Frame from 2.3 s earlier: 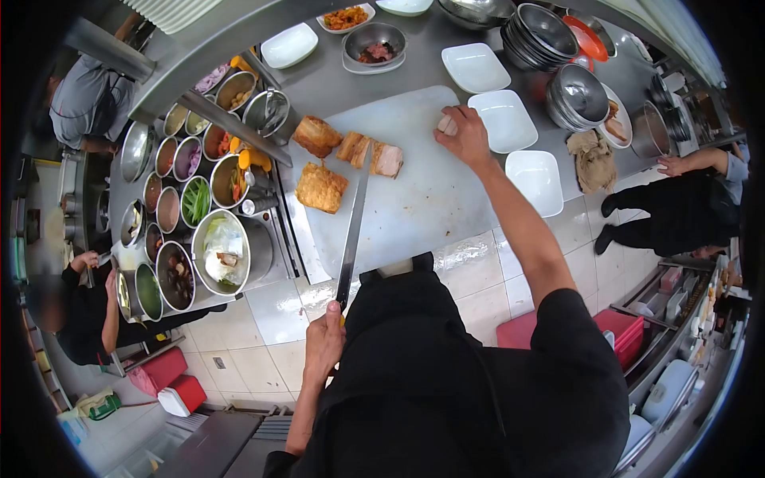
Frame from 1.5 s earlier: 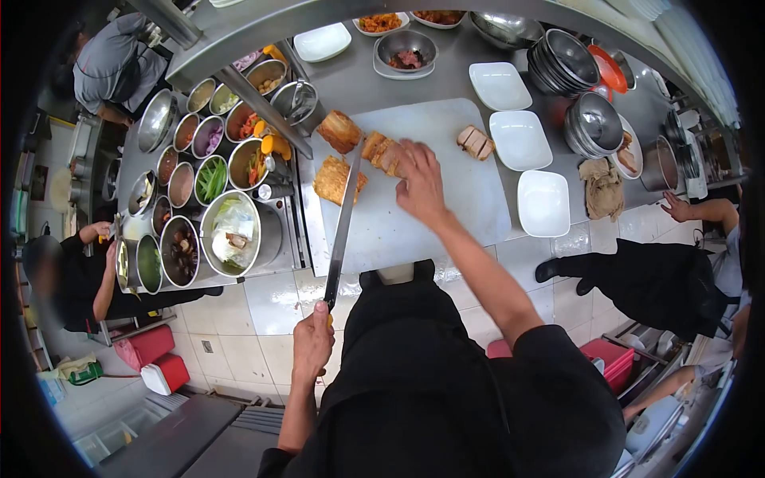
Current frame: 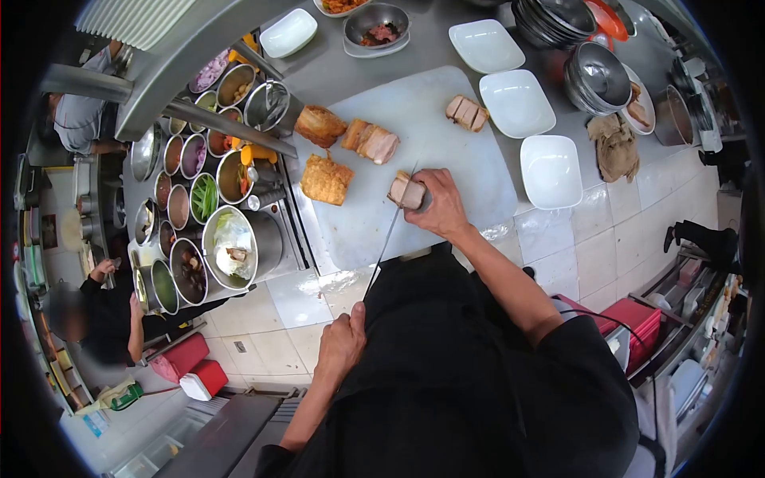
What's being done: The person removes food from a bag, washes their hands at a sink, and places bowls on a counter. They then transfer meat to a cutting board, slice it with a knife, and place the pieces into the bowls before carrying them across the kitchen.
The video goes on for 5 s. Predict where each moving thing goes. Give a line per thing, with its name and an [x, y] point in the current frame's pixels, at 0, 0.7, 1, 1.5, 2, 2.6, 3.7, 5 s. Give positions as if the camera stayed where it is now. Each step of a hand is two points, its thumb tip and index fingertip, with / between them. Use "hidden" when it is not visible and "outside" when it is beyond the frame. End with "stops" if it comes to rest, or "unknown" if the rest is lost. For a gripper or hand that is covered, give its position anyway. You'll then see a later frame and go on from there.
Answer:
long knife with yellow handle: [385, 249] [387, 229] [395, 211] [402, 219] [402, 222] [375, 228] [376, 226] [380, 244]
left hand: [359, 299]/[353, 325] [361, 277]/[353, 304] [370, 253]/[364, 281] [377, 271]/[370, 300] [376, 275]/[369, 303] [349, 281]/[348, 310] [352, 271]/[347, 301] [366, 285]/[356, 305]
right hand: [412, 202]/[416, 174] [411, 200]/[418, 172] [408, 204]/[415, 173] [420, 202]/[426, 175] [419, 202]/[424, 177] [406, 201]/[418, 164] [402, 191]/[407, 167] [393, 190]/[389, 186]

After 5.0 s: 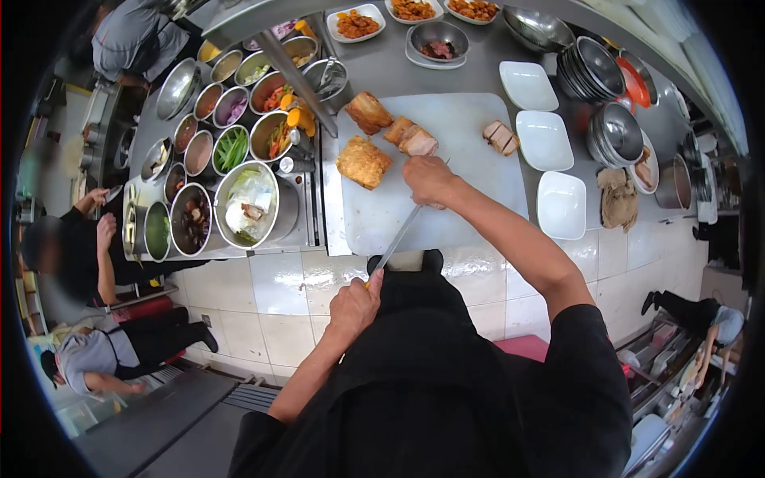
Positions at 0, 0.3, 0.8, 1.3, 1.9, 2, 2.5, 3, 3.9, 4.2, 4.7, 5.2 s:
long knife with yellow handle: [400, 235] [399, 236] [398, 236] [390, 235] [381, 235] [379, 236] [439, 216] [367, 203] [379, 215] [390, 222] [409, 222] [412, 217]
piece of roast pork belly: hidden hidden [436, 198] [436, 198] [436, 193] [435, 192] [495, 181] stops
piece of roast pork belly: [417, 142] [417, 142] [417, 142] [417, 142] [417, 142] [417, 142] [417, 142] [417, 142] [448, 163] [425, 199] stops
left hand: [379, 272]/[360, 291] [378, 271]/[361, 293] [376, 267]/[360, 290] [374, 265]/[359, 285] [342, 280]/[329, 307] [340, 284]/[323, 313] [398, 248]/[376, 277] [330, 258]/[327, 299] [345, 270]/[343, 307] [356, 268]/[352, 307] [375, 266]/[360, 296] [384, 261]/[366, 287]
right hand: [425, 188]/[421, 184] [423, 189]/[420, 187] [417, 186]/[417, 184] [277, 195]/[280, 188] [440, 210]/[463, 174] [435, 210]/[454, 174] [491, 193]/[501, 165] [374, 245]/[363, 221] [442, 171]/[456, 140] [427, 214]/[437, 176] [435, 213]/[445, 184] [431, 212]/[441, 185]

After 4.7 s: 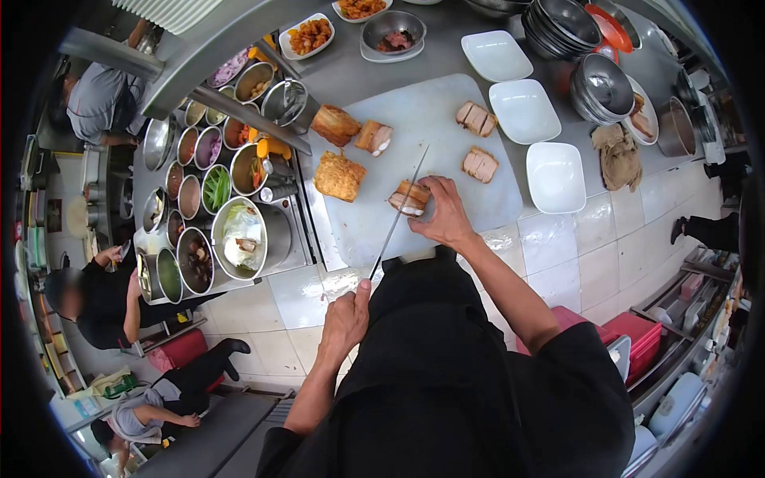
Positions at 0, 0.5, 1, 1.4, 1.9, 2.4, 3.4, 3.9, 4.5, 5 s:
long knife with yellow handle: [393, 227] [397, 220] [405, 212] [395, 243] [401, 229] [394, 200] [389, 217] [343, 234] [339, 242] [363, 234]
piece of roast pork belly: [409, 198] [407, 199] [408, 198] [407, 197] [407, 197] [408, 197] [403, 196] [402, 202] [459, 203] [459, 203]
piece of roast pork belly: [373, 137] [373, 137] [373, 137] [373, 137] [373, 137] [373, 137] [373, 137] [373, 137] [358, 140] [404, 186]
left hand: [364, 278]/[359, 307] [373, 271]/[365, 297] [378, 260]/[372, 292] [367, 291]/[358, 322] [373, 281]/[365, 306] [367, 248]/[363, 284] [365, 266]/[360, 294] [327, 278]/[338, 313] [326, 311]/[341, 339] [343, 298]/[355, 326]
right hand: [418, 213]/[422, 181] [415, 212]/[420, 183] [424, 214]/[433, 182] [424, 212]/[431, 185] [422, 212]/[428, 187] [418, 213]/[428, 182] [402, 207]/[409, 182] [398, 207]/[395, 191] [380, 145]/[353, 143] [413, 200]/[413, 169]

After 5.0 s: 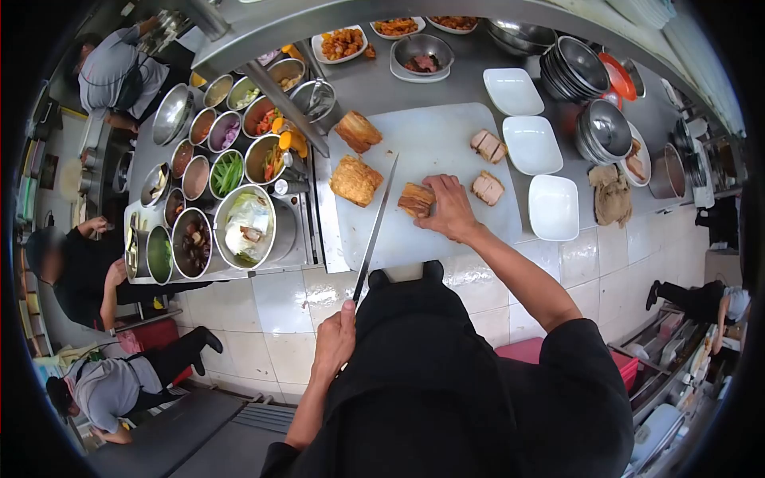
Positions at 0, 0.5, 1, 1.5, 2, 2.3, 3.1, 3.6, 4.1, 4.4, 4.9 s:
long knife with yellow handle: [373, 239] [394, 232] [399, 214] [402, 203] [385, 218] [378, 236] [387, 216] [393, 245] [391, 249] [398, 222] [311, 306]
piece of roast pork belly: [416, 200] [409, 206] [407, 205] [406, 205] [402, 204] [402, 202] [409, 209] [410, 208] [409, 209] [407, 206] [399, 208]
left hand: [346, 299]/[352, 330] [373, 282]/[363, 311] [383, 255]/[375, 277] [387, 240]/[376, 270] [366, 259]/[357, 293] [356, 281]/[347, 313] [368, 259]/[362, 297] [374, 289]/[366, 321] [374, 292]/[366, 321] [378, 266]/[372, 297] [305, 357]/[323, 391]
right hand: [424, 213]/[428, 184] [416, 220]/[424, 192] [415, 220]/[419, 195] [414, 225]/[419, 196] [405, 215]/[412, 187] [402, 216]/[408, 192] [419, 222]/[425, 189] [420, 220]/[426, 197] [418, 224]/[424, 201] [416, 226]/[421, 197] [406, 228]/[394, 187]

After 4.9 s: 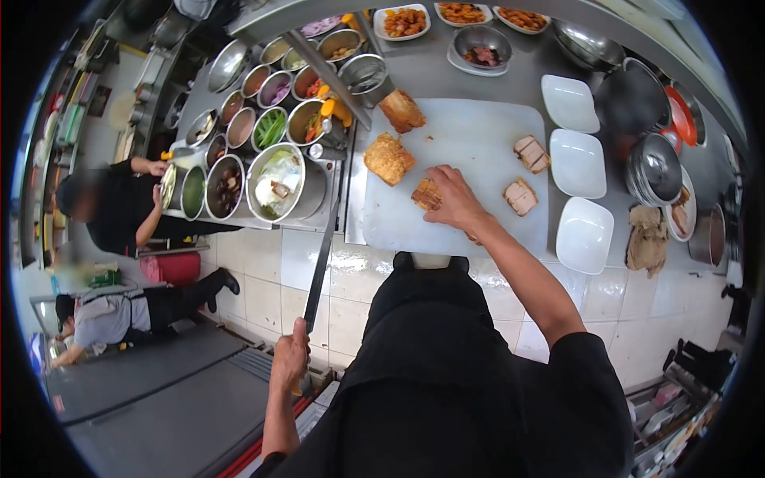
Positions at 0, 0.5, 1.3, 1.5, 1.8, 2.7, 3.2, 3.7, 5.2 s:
long knife with yellow handle: [320, 269] [308, 273] [335, 167] stops
white bowl of orange glazed meat: [403, 23] [403, 23] [403, 23] [403, 23] [403, 23] [403, 23] [404, 26] [403, 28] [592, 104]
left hand: [298, 315]/[306, 351] [286, 291]/[284, 328] [463, 177]/[442, 173] [484, 129]/[468, 134] [449, 60]/[446, 66] [395, 41]/[391, 44] [390, 32]/[395, 35] [390, 34]/[396, 31] [439, 10]/[436, 17]
right hand: [428, 216]/[426, 173] [511, 219]/[518, 220] [565, 313]/[569, 317] [554, 325]/[557, 328] [552, 324]/[553, 327] [539, 323]/[538, 327] [536, 324]/[534, 328] [549, 318]/[547, 321] [594, 140]/[573, 150]

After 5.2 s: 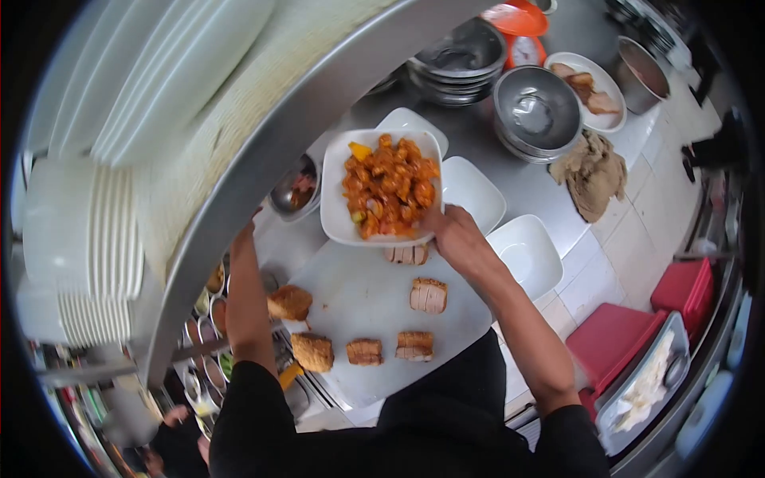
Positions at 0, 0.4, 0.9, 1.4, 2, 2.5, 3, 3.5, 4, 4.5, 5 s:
white bowl of orange glazed meat: [385, 188] [562, 226] [674, 299] [716, 261] [733, 278] hidden hidden hidden hidden hidden hidden
white bowl of orange glazed meat: hidden [261, 152] [245, 181] [626, 172] [739, 195] hidden hidden hidden hidden hidden hidden
left hand: [239, 184]/[246, 185] [257, 169]/[264, 163] [241, 198]/[233, 192] [568, 199]/[555, 183] [728, 184]/[725, 182] unknown
right hand: [427, 212]/[425, 227] [582, 277]/[571, 296] [664, 332]/[655, 341] [701, 282]/[695, 291] [725, 287]/[722, 287] [738, 267]/[736, 265] [738, 266]/[736, 262] [730, 250]/[725, 249] [701, 192]/[693, 190] [529, 236]/[524, 233] [301, 140]/[308, 141]

